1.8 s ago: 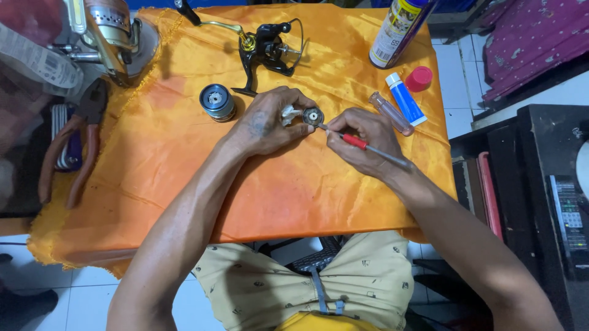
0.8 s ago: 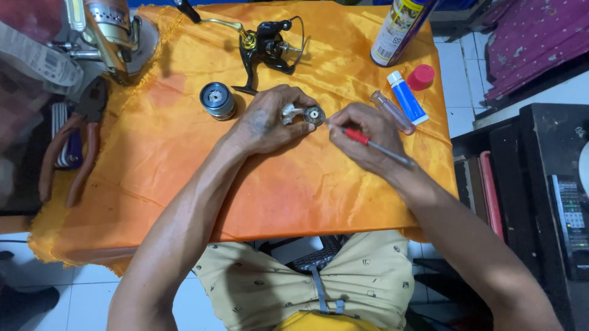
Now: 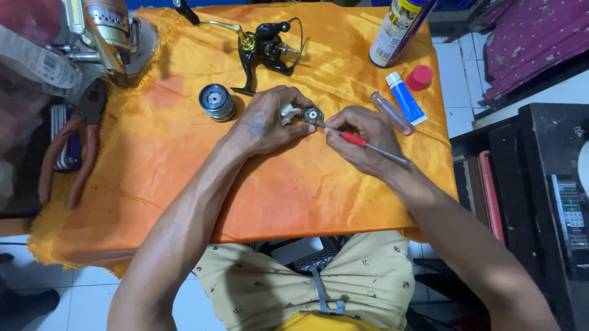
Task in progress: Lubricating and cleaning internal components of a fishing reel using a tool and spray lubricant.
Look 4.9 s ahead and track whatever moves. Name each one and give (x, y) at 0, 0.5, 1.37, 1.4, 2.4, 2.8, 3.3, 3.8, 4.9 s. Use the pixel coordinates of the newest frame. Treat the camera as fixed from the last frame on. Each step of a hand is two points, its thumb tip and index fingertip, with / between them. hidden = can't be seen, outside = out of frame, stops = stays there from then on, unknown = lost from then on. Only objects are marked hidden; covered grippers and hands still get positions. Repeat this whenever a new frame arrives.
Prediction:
pen-like tool with red grip: (363, 143) (367, 140) (367, 140) (367, 140) (364, 147) (359, 151) (362, 149) (356, 154) (362, 148)
left hand: (311, 132)/(310, 107) (303, 94)/(306, 103) (305, 130)/(316, 114) (306, 129)/(315, 113) (308, 131)/(307, 108) (309, 132)/(306, 109) (305, 131)/(307, 108) (305, 130)/(308, 108) (301, 128)/(312, 106)

